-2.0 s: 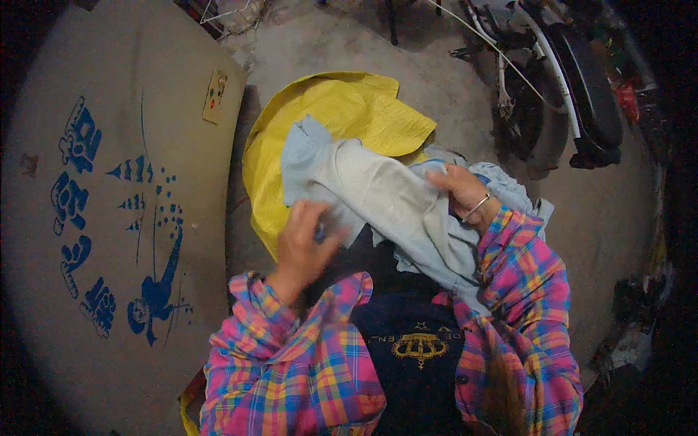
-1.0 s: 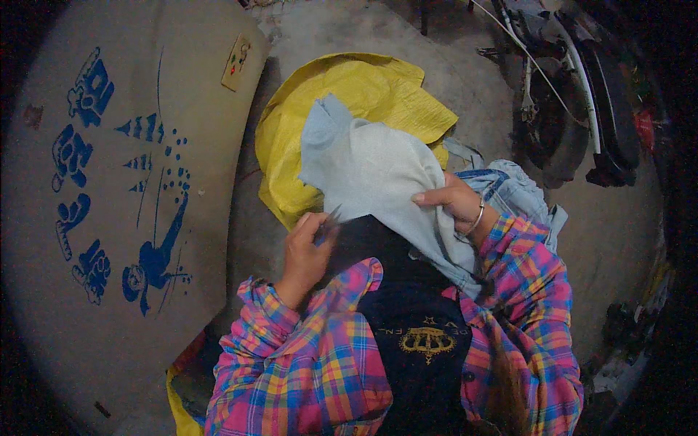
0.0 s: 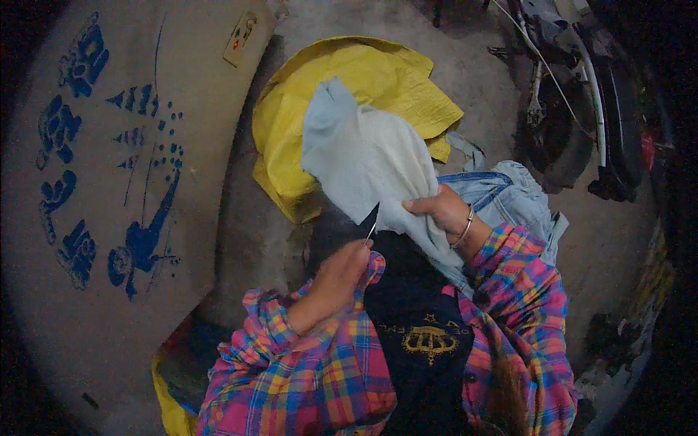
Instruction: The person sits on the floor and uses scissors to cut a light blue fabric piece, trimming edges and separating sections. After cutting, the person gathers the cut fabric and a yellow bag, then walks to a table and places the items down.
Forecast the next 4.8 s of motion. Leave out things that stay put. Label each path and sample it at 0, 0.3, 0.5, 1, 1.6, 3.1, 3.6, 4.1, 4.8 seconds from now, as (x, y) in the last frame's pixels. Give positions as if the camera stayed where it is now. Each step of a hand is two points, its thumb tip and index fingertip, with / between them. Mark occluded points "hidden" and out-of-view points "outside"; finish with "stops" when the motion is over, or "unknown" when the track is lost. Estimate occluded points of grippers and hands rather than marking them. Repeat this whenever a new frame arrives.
small scissors (thread snips): (369, 235) (370, 230) (371, 224) (375, 219) (376, 217) (379, 215) (378, 215) (379, 214) (380, 208)
left hand: (360, 250)/(366, 243) (367, 244)/(365, 233) (369, 238)/(366, 229) (372, 232)/(374, 228) (373, 230)/(379, 226) (377, 230)/(379, 226) (375, 226)/(382, 225) (374, 228)/(379, 225) (380, 220)/(381, 222)

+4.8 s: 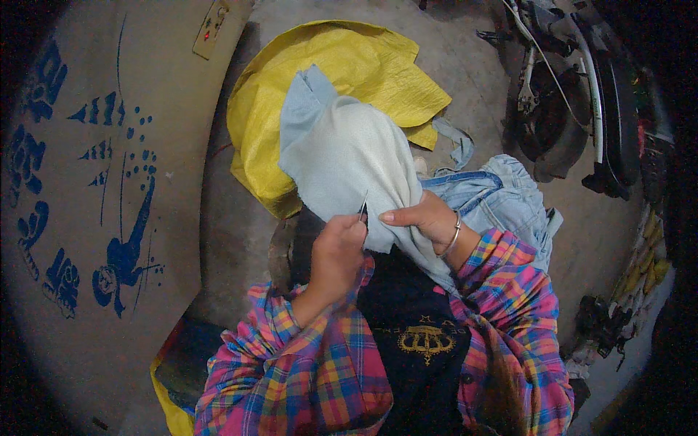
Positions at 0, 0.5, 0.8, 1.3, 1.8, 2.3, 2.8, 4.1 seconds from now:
left hand: (361, 226)/(363, 226) (359, 229)/(363, 226) (357, 231)/(361, 227) (360, 222)/(361, 220) (357, 228)/(361, 222) (358, 227)/(362, 221) (358, 222)/(362, 217) (356, 217)/(360, 212)

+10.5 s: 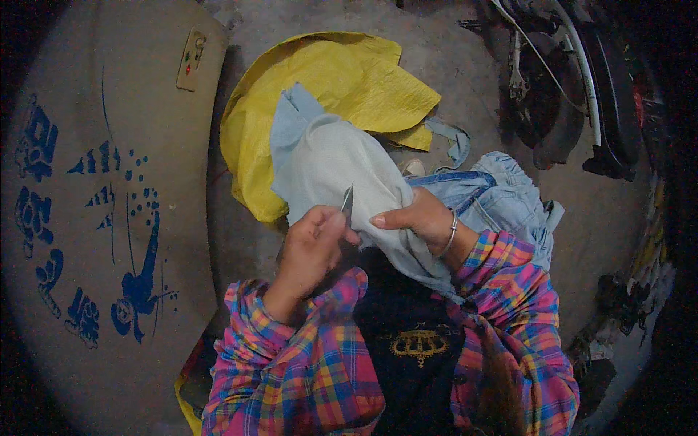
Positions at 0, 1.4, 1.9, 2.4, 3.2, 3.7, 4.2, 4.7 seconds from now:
light blue denim fabric piece: (346, 180) (350, 178) (355, 173) (337, 195) stops
small scissors (thread snips): (346, 207) (335, 217) (303, 210) (264, 243) (365, 251) (332, 243) (338, 238) (338, 241)
left hand: (339, 217)/(347, 219) (328, 226)/(327, 215) (309, 222)/(303, 209) (277, 252)/(272, 238) (368, 267)/(366, 238) (334, 260)/(337, 237) (327, 253)/(336, 250) (330, 256)/(336, 253)
right hand: (375, 221)/(369, 207) (377, 212)/(369, 203) (396, 176)/(382, 173) (389, 240)/(380, 227) (397, 199)/(383, 187) (377, 212)/(370, 197) (372, 225)/(365, 203) (368, 229)/(363, 215)

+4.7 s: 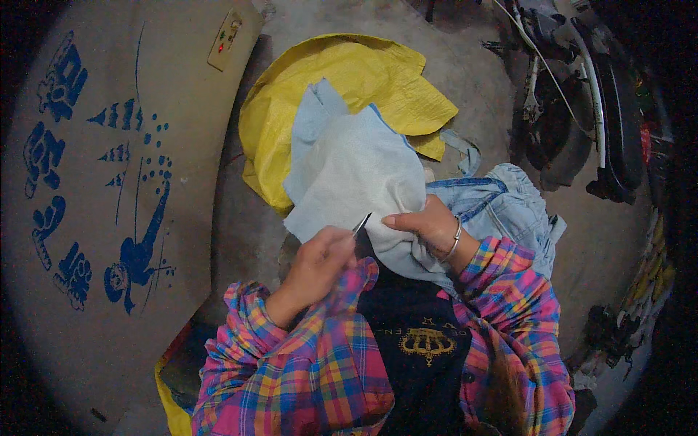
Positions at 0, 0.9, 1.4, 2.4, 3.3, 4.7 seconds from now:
right hand: (388, 220)/(383, 207) (389, 218)/(385, 208) (388, 219)/(384, 207) (389, 221)/(384, 207) (390, 222)/(384, 208) (403, 193)/(391, 190)

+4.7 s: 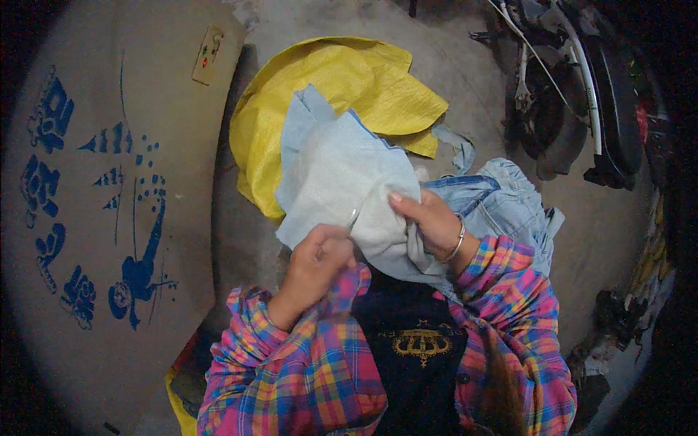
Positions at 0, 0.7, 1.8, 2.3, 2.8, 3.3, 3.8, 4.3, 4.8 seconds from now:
small scissors (thread snips): (350, 225) (356, 221) (363, 217) (361, 219) (360, 221) (361, 218) (362, 214) stops
left hand: (347, 246)/(349, 236) (352, 241)/(355, 222) (358, 226)/(364, 226) (356, 231)/(362, 231) (355, 232)/(362, 232) (354, 231)/(363, 232) (354, 228)/(362, 230) (353, 230)/(360, 227) (352, 224)/(359, 222)
right hand: (391, 196)/(379, 194) (388, 205)/(379, 192) (385, 214)/(378, 204) (384, 216)/(377, 205) (384, 220)/(377, 205) (385, 223)/(376, 208) (385, 223)/(377, 212) (400, 179)/(387, 168) (396, 191)/(386, 176)

